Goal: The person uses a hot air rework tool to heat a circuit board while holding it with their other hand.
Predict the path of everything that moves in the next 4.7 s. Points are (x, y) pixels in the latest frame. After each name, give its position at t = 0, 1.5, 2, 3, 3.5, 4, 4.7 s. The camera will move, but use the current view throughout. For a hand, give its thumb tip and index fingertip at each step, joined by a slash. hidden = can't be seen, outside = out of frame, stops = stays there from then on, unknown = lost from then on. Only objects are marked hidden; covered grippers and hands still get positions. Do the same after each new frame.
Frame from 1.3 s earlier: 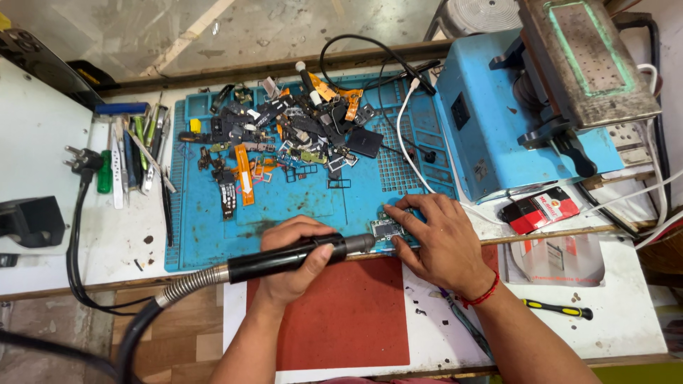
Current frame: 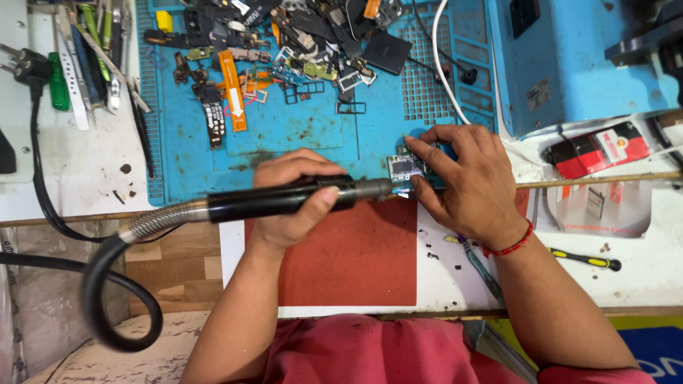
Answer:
black hot air rework handpiece: (290, 198) (298, 181) (309, 186) (309, 189) (311, 186) (310, 190) (288, 194)
small circuit board: (407, 172) (410, 155) (401, 154) (399, 159) stops
left hand: (330, 181)/(331, 166) (343, 177)/(339, 156) (356, 179)/(350, 154) (354, 177)/(348, 151) (360, 180)/(352, 153) (361, 186)/(354, 159) (335, 180)/(333, 158)
right hand: (414, 178)/(410, 140) (426, 168)/(428, 125) (417, 169)/(420, 122) (423, 171)/(420, 126) stops

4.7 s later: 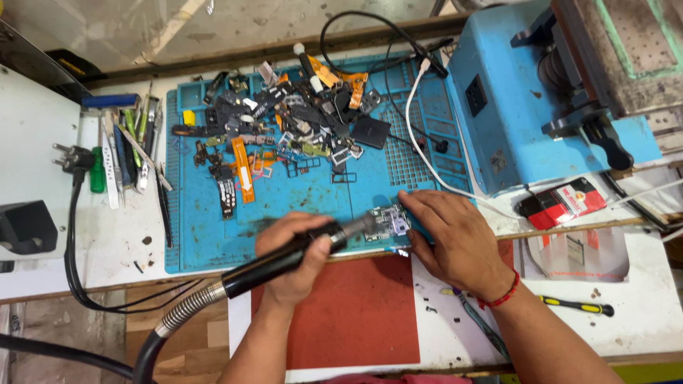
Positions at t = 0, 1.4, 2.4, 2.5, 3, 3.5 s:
black hot air rework handpiece: (291, 256) (304, 254) (304, 252) (308, 257) (306, 259) (298, 259)
left hand: (332, 241)/(329, 222) (345, 241)/(338, 220) (346, 243)/(340, 222) (348, 245)/(342, 222) (346, 243)/(342, 222) (340, 241)/(336, 221)

